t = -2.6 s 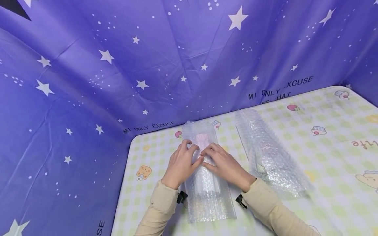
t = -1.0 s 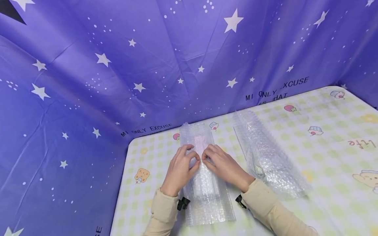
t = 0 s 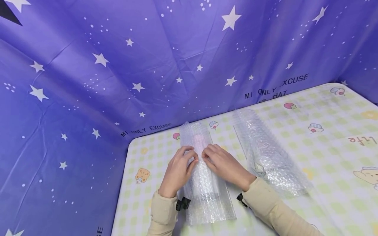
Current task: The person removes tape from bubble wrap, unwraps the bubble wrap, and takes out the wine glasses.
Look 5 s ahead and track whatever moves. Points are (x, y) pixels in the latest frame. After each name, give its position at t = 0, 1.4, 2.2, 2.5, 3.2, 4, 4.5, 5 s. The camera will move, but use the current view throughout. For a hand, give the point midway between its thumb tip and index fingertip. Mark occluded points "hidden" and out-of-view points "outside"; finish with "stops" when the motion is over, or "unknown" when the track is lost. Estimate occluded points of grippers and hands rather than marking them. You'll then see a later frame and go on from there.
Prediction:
left hand: (202, 162) (199, 162) (193, 160) (189, 159) (181, 158) (170, 164) (164, 165) (159, 164)
right hand: (209, 160) (205, 164) (206, 161) (211, 158) (225, 153) (233, 151) (235, 151) (233, 148)

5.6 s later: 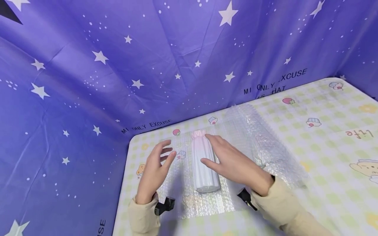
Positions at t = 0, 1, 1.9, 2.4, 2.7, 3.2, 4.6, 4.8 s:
pink and white ribbed vase: (204, 161) (203, 161) (195, 159) (191, 151) (190, 148) (187, 146) stops
left hand: (178, 146) (199, 154) (192, 152) (187, 146) (186, 145) (187, 147) (177, 142) (183, 139)
right hand: (210, 146) (208, 152) (199, 151) (197, 145) (196, 144) (196, 146) (202, 144) (208, 144)

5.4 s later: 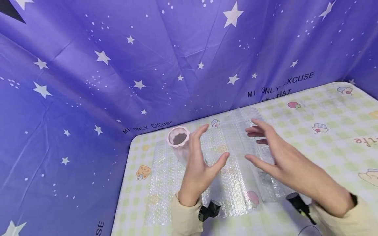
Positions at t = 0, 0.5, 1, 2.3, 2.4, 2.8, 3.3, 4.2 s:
left hand: (223, 140) (260, 142) (269, 143) (276, 135) (275, 136) (271, 136) (269, 137) (261, 132)
right hand: (254, 139) (281, 127) (275, 137) (286, 137) (286, 137) (279, 138) (276, 142) (274, 144)

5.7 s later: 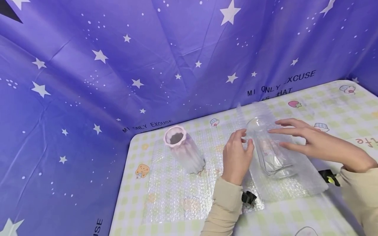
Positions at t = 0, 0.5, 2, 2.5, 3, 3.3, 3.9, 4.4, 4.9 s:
clear bubble wrap sheet: (273, 152) (275, 152) (280, 150) stops
left hand: (254, 135) (241, 141) (224, 151) (226, 144) (244, 135) (259, 138) (269, 140) (271, 143) (273, 143)
right hand: (281, 139) (296, 137) unknown

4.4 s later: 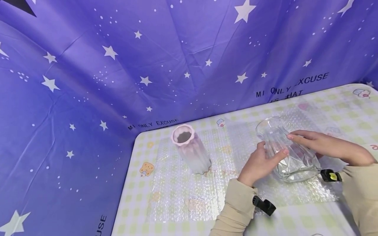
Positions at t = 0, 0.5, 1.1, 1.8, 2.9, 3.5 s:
clear glass vase: (286, 150) (287, 149) (288, 137) (288, 132) (288, 136) (288, 135)
left hand: (282, 146) (284, 145) (284, 137) (285, 139) (283, 140) (281, 137)
right hand: (297, 134) (297, 133) (300, 123) (301, 127) (299, 131) (308, 124)

